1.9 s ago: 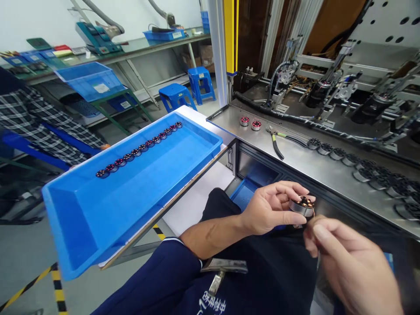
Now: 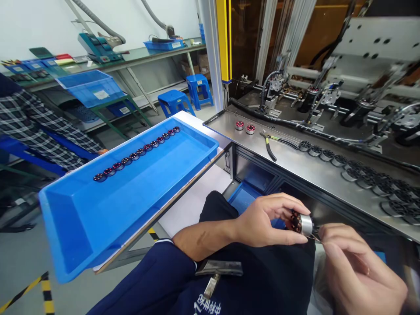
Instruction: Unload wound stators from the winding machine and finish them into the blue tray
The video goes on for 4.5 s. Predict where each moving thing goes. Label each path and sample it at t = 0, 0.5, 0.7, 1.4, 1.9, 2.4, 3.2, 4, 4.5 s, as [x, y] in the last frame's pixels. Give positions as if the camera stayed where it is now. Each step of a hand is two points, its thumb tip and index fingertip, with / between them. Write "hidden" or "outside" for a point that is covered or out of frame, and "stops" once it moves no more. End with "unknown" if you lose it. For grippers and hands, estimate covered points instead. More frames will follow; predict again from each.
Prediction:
copper-wound stator: [301, 223] [301, 226] [295, 234] [267, 213] [243, 199] [250, 193] [271, 205] [269, 209] [271, 213]
green and black cutting pliers: [270, 143] [270, 143] [270, 143] [270, 143] [270, 140] [306, 158] [287, 240] stops
left hand: [311, 249]/[311, 219] [296, 232]/[318, 222] [297, 245]/[314, 236] [271, 233]/[276, 209] [246, 201]/[249, 194] [256, 203]/[256, 187] [279, 220]/[276, 199] [274, 212]/[274, 205] [277, 220]/[277, 213]
right hand: [323, 246]/[331, 253] [312, 235]/[310, 234] [324, 238]/[318, 237] [303, 191]/[303, 185] [260, 149]/[276, 143] [308, 165]/[299, 160] [277, 254]/[283, 229] [281, 256]/[284, 230] [283, 253]/[285, 229]

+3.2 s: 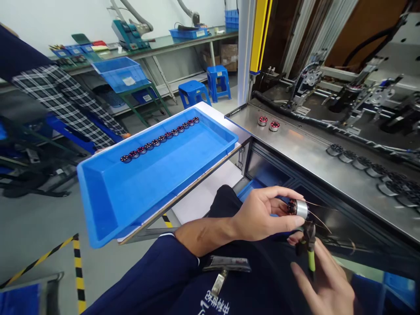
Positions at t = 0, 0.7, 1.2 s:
copper-wound stator: [299, 208] [299, 213] [300, 217]
left hand: [310, 226]/[305, 203] [306, 217]/[304, 209] [308, 226]/[307, 218]

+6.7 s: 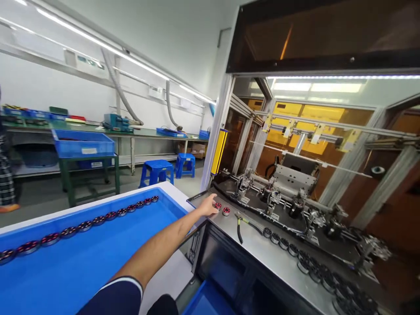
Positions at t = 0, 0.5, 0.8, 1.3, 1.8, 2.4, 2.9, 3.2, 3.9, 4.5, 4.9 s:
red-wound stator: [217, 207] [217, 220] [249, 289] [248, 293] [250, 304] [251, 301] [251, 295] [257, 305] [261, 307] outside outside
left hand: [221, 206]/[219, 202] [223, 228]/[217, 208] [250, 314]/[244, 262] outside/[241, 261] outside/[247, 279] [253, 314]/[247, 277] outside/[244, 264] outside/[255, 278] outside/[263, 295] outside/[262, 305] outside/[260, 306]

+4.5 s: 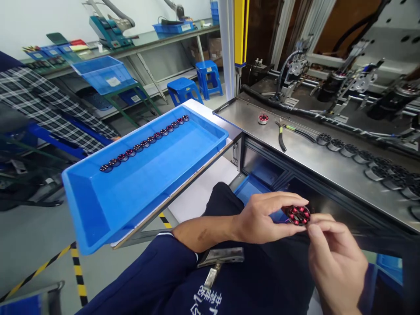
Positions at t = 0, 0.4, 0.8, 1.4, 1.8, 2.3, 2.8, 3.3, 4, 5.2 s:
red-wound stator: [298, 214] [292, 215] [291, 216] [291, 215] [290, 210] [294, 216] [296, 218] [301, 223] [308, 223] [309, 222]
left hand: [308, 232]/[309, 207] [303, 234]/[305, 207] [300, 228]/[302, 205] [300, 232]/[302, 207] [299, 230]/[301, 204] [302, 236]/[305, 208] [303, 240]/[304, 211] [311, 248]/[311, 219] [318, 254]/[317, 212] [296, 228]/[296, 206]
right hand: [305, 226]/[309, 230] [303, 228]/[309, 227] [309, 219]/[307, 217] [307, 213]/[308, 219] [303, 224]/[307, 229] [312, 227]/[314, 230] [306, 233]/[311, 233] [303, 239]/[322, 224] [318, 238]/[315, 250] [325, 227]/[325, 231]

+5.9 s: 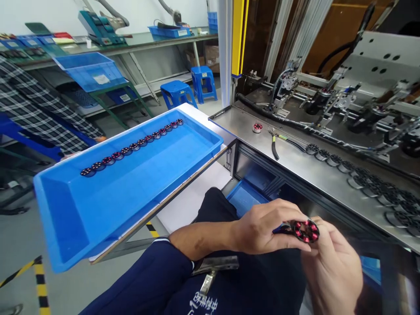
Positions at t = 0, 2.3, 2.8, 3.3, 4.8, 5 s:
red-wound stator: [306, 231] [316, 242] [314, 228] [310, 213] [316, 228] [312, 226]
left hand: [312, 259]/[306, 226] [303, 206]/[328, 233] [319, 269]/[310, 214] [312, 229]/[300, 198] [333, 258]/[324, 219] [327, 255]/[322, 219]

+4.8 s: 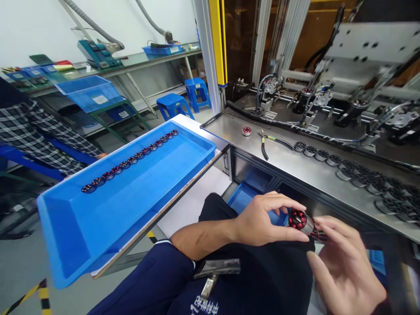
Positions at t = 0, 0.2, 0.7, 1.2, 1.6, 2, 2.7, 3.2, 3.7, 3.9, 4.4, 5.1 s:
red-wound stator: [301, 220] [296, 218] [300, 225] [299, 223] [295, 227] [290, 229] [256, 195] [237, 189] [259, 193] [270, 200] [271, 204] [271, 209]
green and black cutting pliers: [266, 141] [266, 141] [266, 141] [266, 141] [266, 141] [266, 141] [266, 141] [270, 142] [289, 231] [290, 238] [287, 239] [287, 241]
left hand: [315, 247]/[308, 212] [310, 245]/[306, 211] [310, 258]/[308, 221] [296, 227]/[312, 221] [289, 231]/[318, 220] [294, 241]/[303, 230] [261, 210]/[262, 189] [241, 191]/[245, 184] [266, 205]/[266, 186] [277, 214]/[278, 195] [278, 219]/[278, 198] [275, 217]/[278, 209]
right hand: [304, 243]/[319, 225] [311, 240]/[314, 243] [322, 242]/[323, 249] [340, 261]/[346, 244] [315, 238]/[309, 234] [323, 255]/[325, 241] [273, 146]/[282, 140] [267, 145]/[273, 142] [280, 249]/[284, 225] [279, 253]/[284, 225] [281, 252]/[280, 226] [283, 253]/[284, 226]

